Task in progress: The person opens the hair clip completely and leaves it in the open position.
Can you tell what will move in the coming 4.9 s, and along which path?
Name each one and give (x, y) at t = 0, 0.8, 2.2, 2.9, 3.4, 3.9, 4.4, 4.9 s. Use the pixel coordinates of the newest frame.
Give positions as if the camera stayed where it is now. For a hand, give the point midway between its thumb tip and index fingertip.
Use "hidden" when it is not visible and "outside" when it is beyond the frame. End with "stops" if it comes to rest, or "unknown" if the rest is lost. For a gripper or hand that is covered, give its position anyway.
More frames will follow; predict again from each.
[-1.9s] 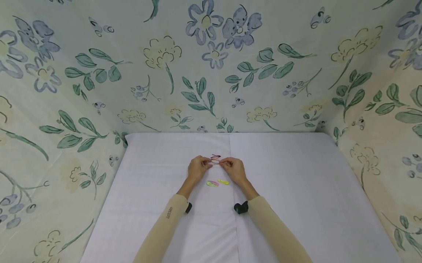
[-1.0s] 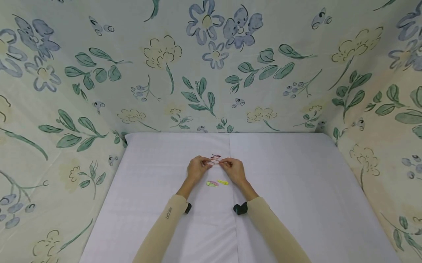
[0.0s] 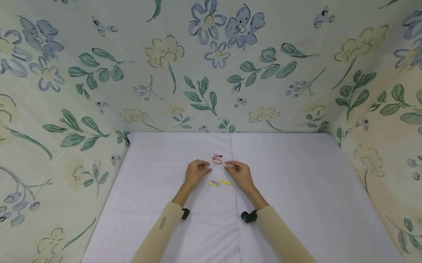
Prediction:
left hand: (213, 167) (221, 179) (224, 182) (223, 182) (224, 183) (223, 181) (223, 179) (222, 177)
right hand: (228, 166) (232, 178) (231, 184) (232, 184) (232, 181) (233, 180) stops

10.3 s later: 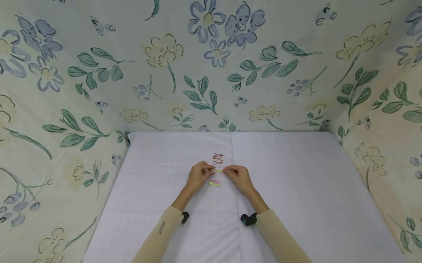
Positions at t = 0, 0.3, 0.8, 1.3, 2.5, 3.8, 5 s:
left hand: (218, 171) (217, 170) (216, 170) (217, 169) (216, 169) (215, 183) (215, 186)
right hand: (226, 172) (226, 171) (226, 169) (226, 168) (226, 167) (225, 183) (224, 186)

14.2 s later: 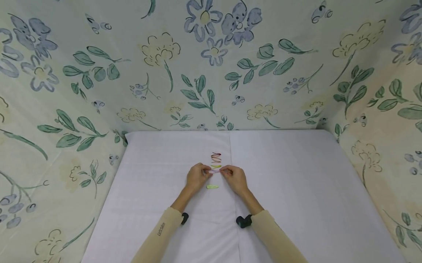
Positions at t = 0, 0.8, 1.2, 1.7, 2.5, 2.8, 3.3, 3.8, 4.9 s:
left hand: (214, 173) (213, 174) (212, 178) (210, 182) (210, 187) (211, 188) stops
right hand: (224, 171) (224, 171) (225, 171) (226, 173) (223, 185) (222, 186) (222, 187) (222, 188) (223, 184)

